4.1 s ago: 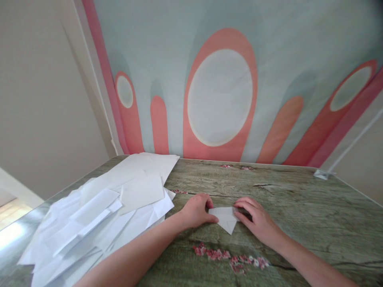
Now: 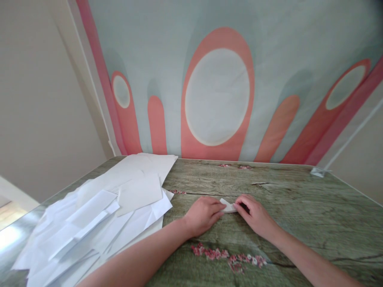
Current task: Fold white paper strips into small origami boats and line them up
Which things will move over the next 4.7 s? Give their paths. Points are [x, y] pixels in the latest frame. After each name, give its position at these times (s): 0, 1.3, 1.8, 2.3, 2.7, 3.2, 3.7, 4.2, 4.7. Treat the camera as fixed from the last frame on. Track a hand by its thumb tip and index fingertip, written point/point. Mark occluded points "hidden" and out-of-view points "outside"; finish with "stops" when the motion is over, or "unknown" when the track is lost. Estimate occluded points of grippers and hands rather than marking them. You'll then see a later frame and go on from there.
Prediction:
left hand: [223, 215]/[228, 208] [224, 212]/[226, 212] [224, 211]/[226, 213] [224, 212]/[224, 213] [223, 221]/[222, 219] [222, 225]/[222, 220] [222, 225]/[221, 222] [222, 225]/[221, 221] [223, 221]/[226, 216]
right hand: [235, 204]/[238, 209] [236, 207]/[239, 211] [234, 217]/[223, 213] [233, 218]/[224, 216] [233, 218]/[223, 216] [232, 218]/[225, 217] [242, 218]/[233, 214] [248, 214]/[240, 212] [236, 218]/[228, 217]

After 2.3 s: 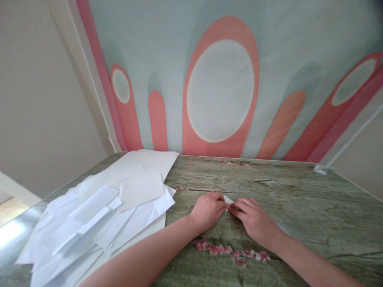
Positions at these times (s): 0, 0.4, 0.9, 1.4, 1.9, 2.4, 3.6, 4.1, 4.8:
left hand: [227, 208]/[226, 210] [226, 217]/[225, 215] [224, 221]/[224, 217] [224, 222]/[223, 218] [224, 221]/[224, 217] [226, 218]/[229, 212] [223, 213]/[224, 203] [222, 213]/[226, 196] [221, 211]/[225, 208]
right hand: [235, 215]/[227, 212] [236, 215]/[225, 212] [235, 214]/[227, 213] [245, 214]/[235, 210] [251, 210]/[243, 209] [239, 214]/[230, 213] [243, 214]/[228, 207] [240, 208]/[235, 199] [239, 210]/[233, 202]

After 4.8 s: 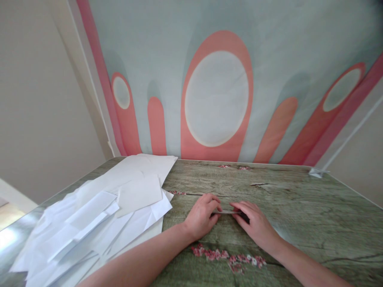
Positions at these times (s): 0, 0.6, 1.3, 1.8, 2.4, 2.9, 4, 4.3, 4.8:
small folded white paper: [226, 210] [225, 203] [226, 207] [229, 208] [229, 212] [231, 212] [226, 196] [227, 195] [230, 202]
left hand: [218, 216]/[222, 213] [219, 208]/[221, 207] [223, 214]/[227, 212] [225, 215]/[230, 215] [225, 217]/[229, 217] [231, 221]/[230, 220] [214, 200]/[210, 191] [214, 195]/[209, 193] [218, 198]/[214, 198]
right hand: [236, 214]/[230, 207] [241, 210]/[239, 206] [240, 214]/[232, 207] [239, 216]/[232, 211] [237, 218]/[230, 216] [236, 220]/[230, 218] [241, 203]/[240, 206] [240, 202]/[237, 205] [236, 209]/[234, 210]

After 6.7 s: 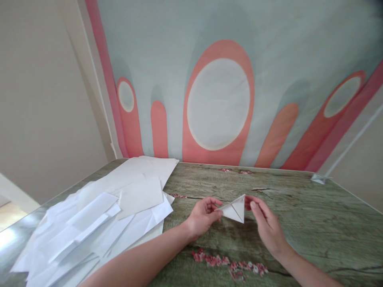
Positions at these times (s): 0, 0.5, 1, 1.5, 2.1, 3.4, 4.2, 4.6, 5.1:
small folded white paper: [235, 210] [233, 214] [232, 213] [232, 212] [231, 219] [234, 208] [231, 205] [231, 202] [230, 202]
left hand: [226, 213]/[222, 206] [224, 212]/[221, 207] [222, 207]/[220, 202] [222, 208]/[221, 203] [223, 218]/[225, 214] [219, 206]/[221, 204] [219, 206]/[220, 207] [222, 206]/[219, 206] [221, 204]/[217, 205]
right hand: [252, 205]/[246, 197] [242, 208]/[242, 217] [242, 209]/[242, 219] [244, 206]/[240, 203] [241, 216]/[239, 216] [246, 207]/[242, 203] [243, 209]/[240, 206] [243, 206]/[239, 209] [240, 207]/[237, 206]

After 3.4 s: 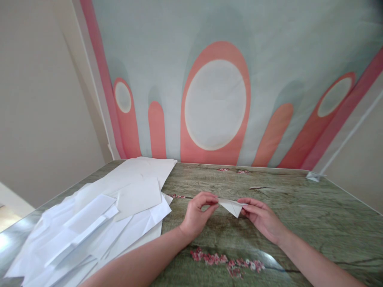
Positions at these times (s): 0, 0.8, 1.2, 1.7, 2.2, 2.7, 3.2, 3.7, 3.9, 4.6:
left hand: [217, 206]/[219, 204] [217, 205]/[218, 206] [220, 205]/[217, 205] [219, 203]/[215, 204] [217, 207]/[222, 204] [220, 206]/[222, 203] [221, 207]/[224, 207] [223, 207]/[221, 202] [222, 207]/[220, 199] [223, 212]/[220, 217]
right hand: [244, 206]/[239, 201] [241, 208]/[238, 205] [240, 205]/[237, 208] [238, 206]/[235, 205] [239, 205]/[236, 204] [239, 204]/[237, 203] [239, 205]/[235, 204] [239, 207]/[235, 206] [238, 206]/[235, 206] [237, 208]/[238, 214]

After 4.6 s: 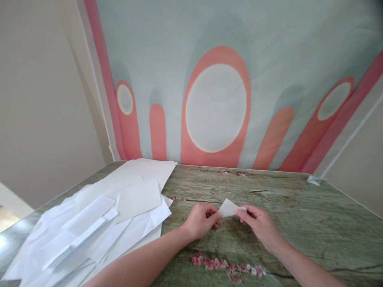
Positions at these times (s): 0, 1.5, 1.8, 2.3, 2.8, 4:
left hand: [223, 216]/[221, 220] [224, 215]/[221, 225] [224, 215]/[221, 223] [223, 212]/[218, 220] [220, 207]/[216, 215] [216, 202]/[216, 211]

